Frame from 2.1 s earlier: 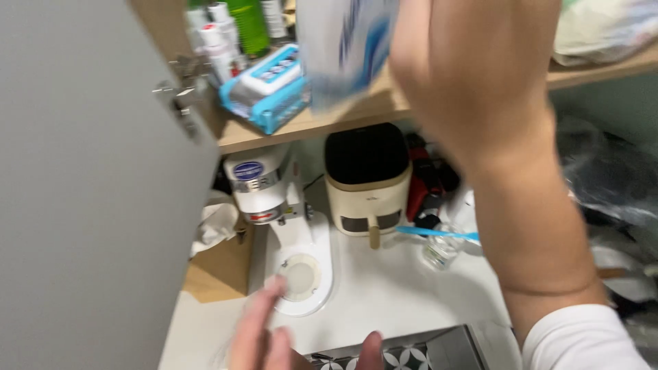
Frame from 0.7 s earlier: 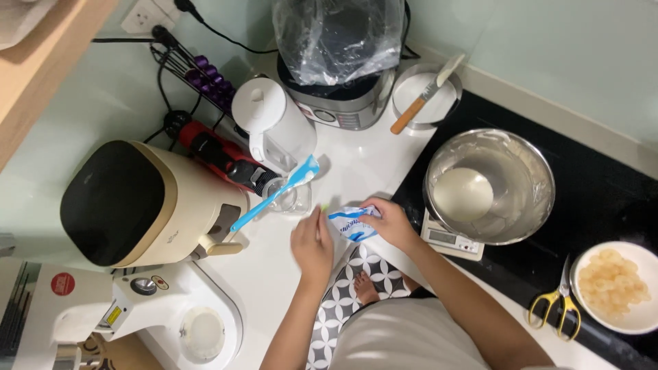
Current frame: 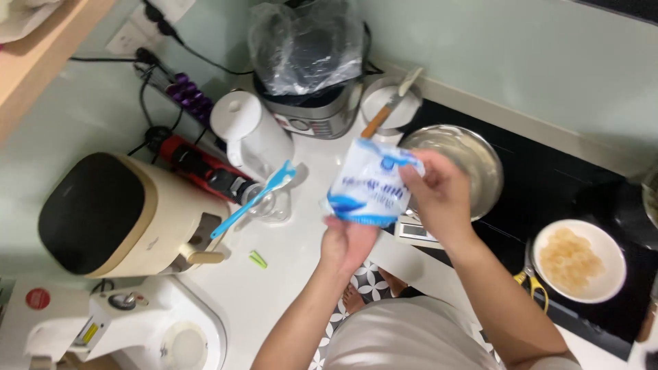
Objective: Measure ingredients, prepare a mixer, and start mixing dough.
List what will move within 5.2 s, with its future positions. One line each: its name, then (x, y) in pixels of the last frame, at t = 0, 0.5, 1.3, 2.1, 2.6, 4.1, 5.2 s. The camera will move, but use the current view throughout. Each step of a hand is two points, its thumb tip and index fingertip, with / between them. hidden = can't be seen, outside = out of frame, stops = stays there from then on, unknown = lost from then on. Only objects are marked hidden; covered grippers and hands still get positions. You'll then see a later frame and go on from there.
blue and white sugar bag: (372, 183) (388, 161) (380, 163) (387, 165) (386, 167) (392, 171) (326, 165)
left hand: (324, 209)/(360, 177) (382, 172)/(370, 158) (372, 166)/(364, 159) (380, 166)/(371, 162) (380, 168)/(371, 164) (387, 170)/(379, 165) (308, 180)/(345, 157)
right hand: (402, 170)/(401, 161) (436, 156)/(435, 148) (426, 164)/(430, 153) (431, 166)/(431, 155) (430, 167)/(435, 161) (435, 173)/(439, 164) (334, 158)/(340, 149)

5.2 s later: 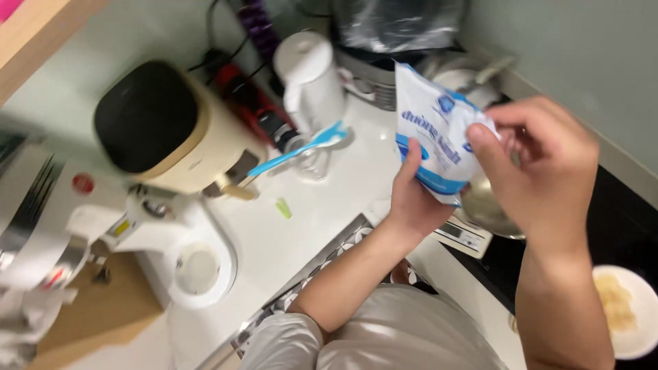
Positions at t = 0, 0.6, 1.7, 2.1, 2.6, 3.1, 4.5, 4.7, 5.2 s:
blue and white sugar bag: (440, 134) (359, 202) (383, 197) (347, 223) (117, 252) outside hidden hidden hidden
small green clip: (283, 209) (317, 205) (390, 192) (353, 205) hidden hidden hidden hidden hidden
steel mixing bowl: (491, 200) (491, 200) (491, 200) (491, 200) hidden hidden (551, 216) (508, 245) (205, 299)
left hand: (402, 143)/(447, 131) (312, 207)/(307, 207) (384, 195)/(389, 187) (325, 231)/(324, 215) unknown
right hand: (475, 128)/(487, 120) (380, 192)/(380, 186) (396, 194)/(391, 184) (345, 210)/(337, 194) (130, 308)/(89, 304) outside outside (618, 271)/(611, 277) (264, 271)/(255, 256)

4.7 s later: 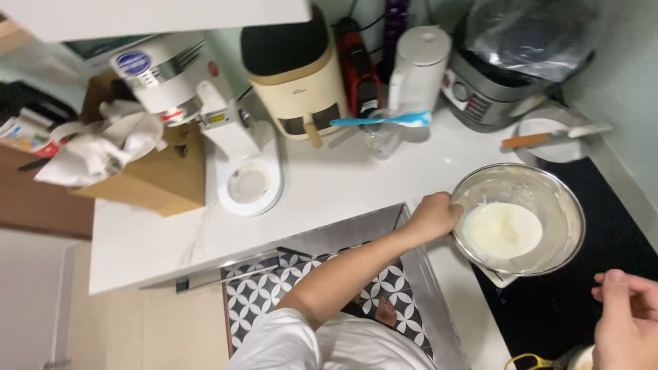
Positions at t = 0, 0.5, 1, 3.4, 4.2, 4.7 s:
steel mixing bowl: (517, 219) (258, 171) (218, 159) hidden hidden hidden
left hand: (457, 205)/(451, 216) (213, 182)/(219, 191) (182, 175)/(192, 182) outside outside outside
right hand: (610, 280)/(602, 288) (299, 175)/(296, 163) (247, 147)/(246, 143) outside outside outside

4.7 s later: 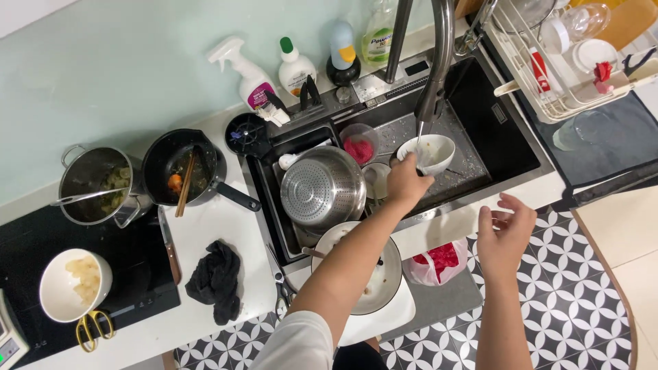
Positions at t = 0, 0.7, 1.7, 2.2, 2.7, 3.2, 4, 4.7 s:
wire whisk attachment: (424, 154) (274, 223) outside outside outside outside outside outside
left hand: (429, 180)/(415, 165) (267, 242)/(268, 238) outside outside outside outside outside outside
right hand: (485, 208)/(504, 194) (308, 304)/(306, 293) unknown

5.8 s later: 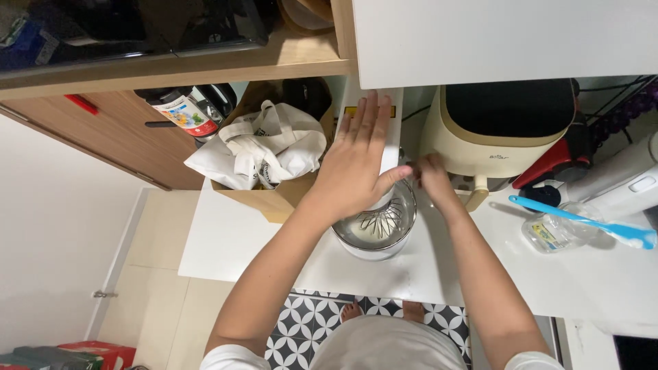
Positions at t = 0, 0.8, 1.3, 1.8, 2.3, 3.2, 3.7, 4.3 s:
white stand mixer: (372, 134) (367, 147) (376, 148) hidden hidden (366, 140) stops
black cloth: hidden hidden hidden outside outside outside (446, 296) (461, 275)
left hand: (411, 169)/(381, 98) (403, 198)/(369, 127) (415, 204)/(383, 130) unknown
right hand: (422, 159)/(417, 163) (412, 163)/(405, 167) (409, 156)/(407, 170) outside outside outside (461, 274)/(470, 272) (467, 259)/(473, 264)

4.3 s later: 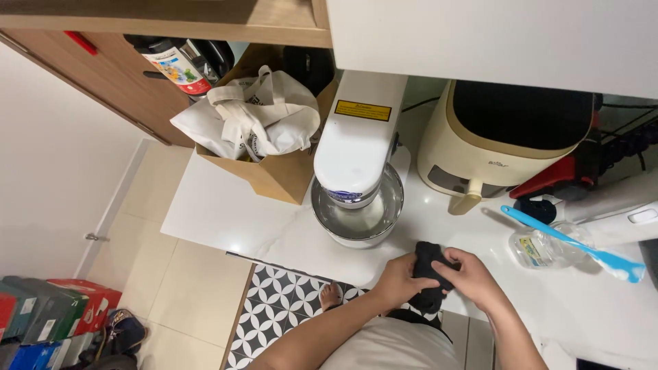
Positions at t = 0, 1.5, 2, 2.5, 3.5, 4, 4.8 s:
steel mixing bowl: (358, 208) (358, 208) (358, 208) (358, 208) (351, 199) stops
black cloth: (430, 274) (421, 235) (423, 236) (396, 251) stops
left hand: (432, 281)/(424, 269) (287, 240)/(292, 233) (299, 238)/(296, 218) (363, 274)/(374, 265) (337, 232)/(303, 178) (341, 232)/(301, 184) (319, 216)/(300, 189)
right hand: (437, 261)/(443, 266) (416, 244)/(431, 225) (401, 244)/(422, 207) (413, 255)/(418, 243) (375, 225)/(391, 183) (377, 222)/(392, 173) (379, 225)/(392, 176)

